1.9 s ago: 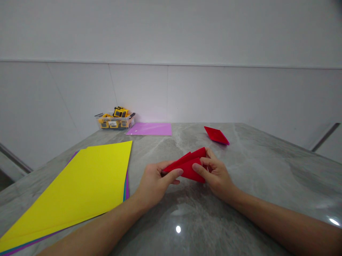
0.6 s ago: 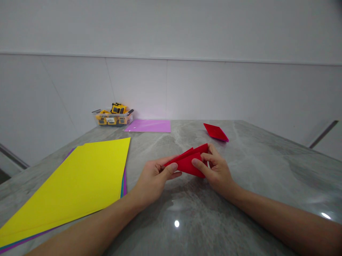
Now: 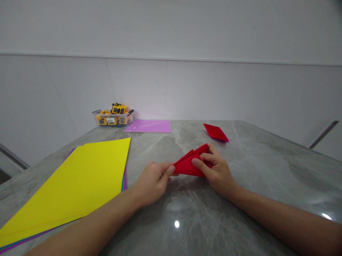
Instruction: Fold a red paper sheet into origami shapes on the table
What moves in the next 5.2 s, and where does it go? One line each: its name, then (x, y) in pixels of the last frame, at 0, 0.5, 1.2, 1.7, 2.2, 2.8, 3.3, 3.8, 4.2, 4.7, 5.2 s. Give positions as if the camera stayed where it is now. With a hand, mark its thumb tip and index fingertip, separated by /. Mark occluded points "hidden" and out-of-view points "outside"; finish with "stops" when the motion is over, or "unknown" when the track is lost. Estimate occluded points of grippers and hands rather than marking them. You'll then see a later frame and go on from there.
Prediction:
left hand: (177, 168)/(182, 177) (177, 166)/(173, 185) (189, 174)/(189, 191) (186, 169)/(191, 177) (188, 169)/(188, 173) (189, 172)/(187, 178) (183, 169)/(180, 180) (186, 170)/(182, 182) (186, 169)/(185, 178) (184, 170)/(187, 174) (185, 170)/(187, 177)
right hand: (194, 159)/(199, 171) (196, 156)/(200, 147) (190, 160)/(198, 175) (184, 171)/(185, 180) (184, 167)/(185, 172) stops

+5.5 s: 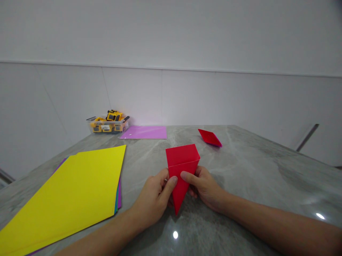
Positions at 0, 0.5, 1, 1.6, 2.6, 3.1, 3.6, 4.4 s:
partly folded red paper: (182, 169) (182, 171) (184, 172) (185, 170) (182, 174) (189, 172) (188, 173) (183, 172)
left hand: (180, 178)/(183, 186) (182, 179)/(186, 188) (180, 176)/(184, 184) (191, 193)/(187, 190) (176, 172)/(183, 185) stops
right hand: (181, 173)/(181, 183) (182, 174)/(184, 184) (180, 182)/(182, 191) (180, 177)/(182, 186) (176, 185)/(181, 198) (173, 195)/(183, 214) (172, 208)/(182, 218) (175, 207)/(182, 219)

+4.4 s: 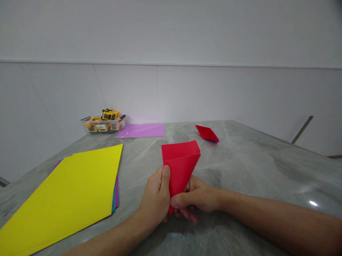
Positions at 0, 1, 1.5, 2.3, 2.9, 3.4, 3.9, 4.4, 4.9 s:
left hand: (171, 166)/(177, 182) (171, 166)/(179, 179) (175, 168)/(180, 177) (174, 167)/(174, 180) (169, 166)/(173, 180) (174, 166)/(180, 182) (176, 166)/(180, 182) (175, 168)/(186, 183) (182, 177)/(191, 212)
right hand: (172, 203)/(180, 214) (177, 191)/(187, 211) (175, 189)/(185, 209) (177, 170)/(177, 186) (174, 175)/(179, 191) (171, 193)/(179, 210) (172, 191)/(183, 209) (171, 195)/(178, 207) (173, 202)/(186, 207)

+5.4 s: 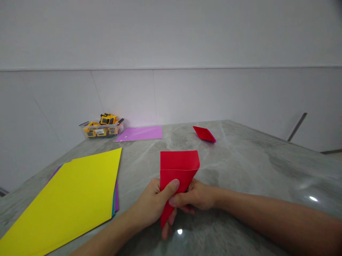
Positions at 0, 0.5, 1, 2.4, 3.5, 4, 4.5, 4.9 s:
partly folded red paper: (177, 176) (174, 171) (172, 170) (175, 188) (179, 204) (179, 203) (179, 202) (180, 200)
left hand: (180, 180)/(187, 212) (174, 178)/(182, 185) (175, 177)/(178, 192) (182, 193)/(184, 198) (174, 227)/(181, 183) (179, 229)/(181, 182) (183, 246)/(174, 174) (185, 243)/(172, 174)
right hand: (172, 201)/(184, 209) (173, 183)/(180, 191) (176, 166)/(180, 179) (172, 178)/(176, 182) (172, 190)/(166, 189) (173, 189)/(164, 188) (172, 189)/(173, 193) (173, 187)/(175, 194)

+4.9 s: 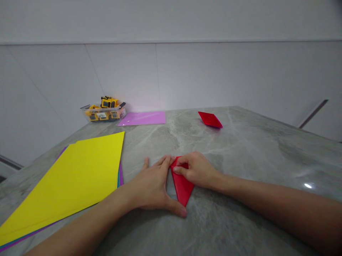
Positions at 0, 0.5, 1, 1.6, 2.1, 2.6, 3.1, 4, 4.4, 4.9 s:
partly folded red paper: (183, 181) (182, 182) (180, 184) (181, 183) (184, 166) (168, 142) (177, 150) (177, 152) (179, 152) (180, 154)
left hand: (187, 218)/(175, 157) (185, 216)/(177, 158) (179, 205)/(175, 157) (180, 216)/(176, 157) (175, 153)/(176, 161) (172, 158)/(170, 155) (177, 165)/(176, 160) (177, 157)/(182, 170) (177, 159)/(185, 173) (176, 160)/(186, 177)
right hand: (175, 169)/(178, 175) (176, 169)/(177, 175) (175, 169)/(176, 172) (175, 170)/(178, 170) (184, 150)/(186, 153) (182, 152)/(186, 147) (173, 164)/(181, 178) (179, 154)/(182, 171) (179, 155)/(182, 169) (178, 157)/(184, 169)

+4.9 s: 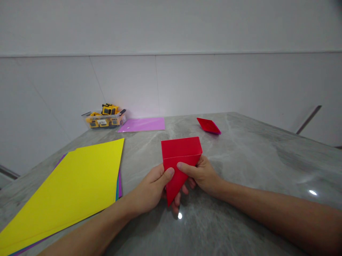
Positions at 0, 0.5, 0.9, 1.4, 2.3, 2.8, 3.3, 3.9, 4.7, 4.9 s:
partly folded red paper: (180, 161) (179, 162) (182, 160) (188, 154) (177, 153) (181, 154) (174, 150) (170, 152) (178, 167) (185, 152)
left hand: (176, 168)/(186, 185) (176, 168)/(188, 182) (176, 161)/(184, 176) (179, 156)/(179, 172) (172, 161)/(169, 171) (178, 177)/(177, 176) (169, 172)/(165, 178) (171, 172)/(167, 178) (188, 184)/(183, 193) (181, 173)/(177, 187)
right hand: (178, 164)/(184, 177) (177, 165)/(183, 177) (170, 183)/(177, 195) (176, 170)/(189, 181) (187, 151)/(195, 175) (175, 166)/(189, 183) (181, 157)/(195, 172) (180, 152)/(190, 170) (176, 175)/(182, 195) (181, 159)/(192, 179)

